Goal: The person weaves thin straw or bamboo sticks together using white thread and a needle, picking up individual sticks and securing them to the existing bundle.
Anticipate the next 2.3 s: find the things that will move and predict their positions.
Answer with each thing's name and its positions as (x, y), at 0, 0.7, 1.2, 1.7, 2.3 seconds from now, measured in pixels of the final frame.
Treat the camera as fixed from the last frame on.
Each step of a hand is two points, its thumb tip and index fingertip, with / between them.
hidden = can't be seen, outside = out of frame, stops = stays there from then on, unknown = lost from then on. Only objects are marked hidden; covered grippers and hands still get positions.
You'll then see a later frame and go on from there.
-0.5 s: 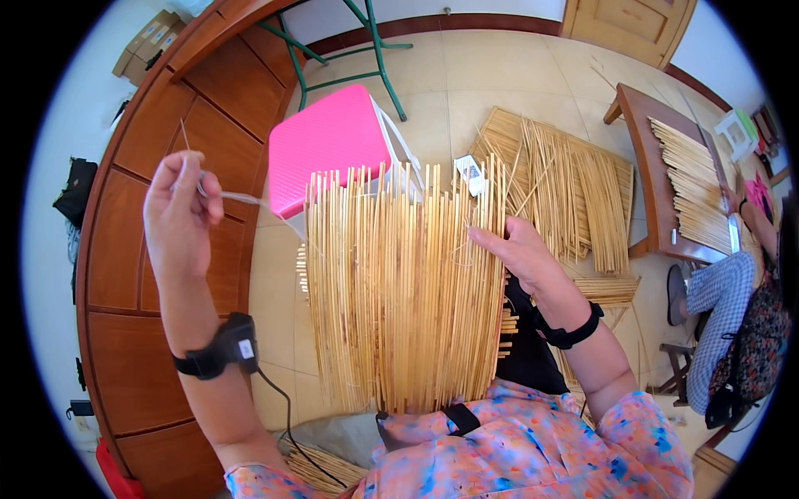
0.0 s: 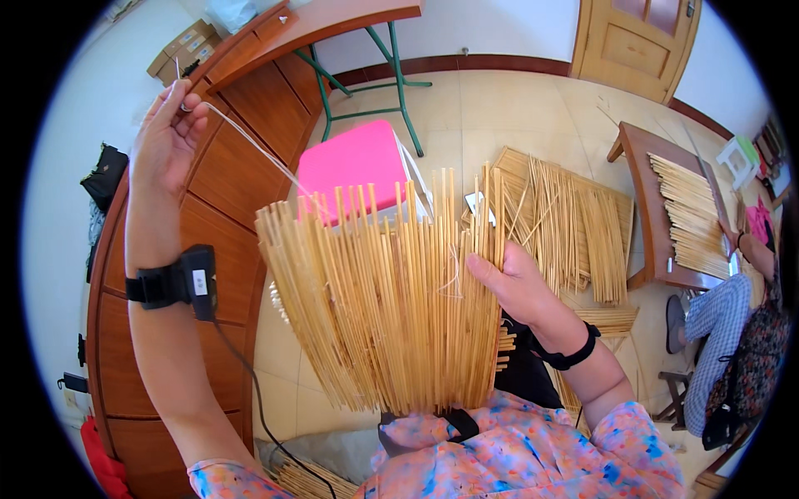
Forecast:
woven straw stick mat: (390, 297) (351, 284) (419, 318) (429, 299) (431, 294)
needle with white thread: (187, 95) (62, 140) (111, 156) (165, 173) (394, 311)
right hand: (467, 256)/(456, 247) (476, 281)/(461, 252) (480, 365)/(463, 367) (495, 355)/(475, 355) (534, 333)/(525, 320)

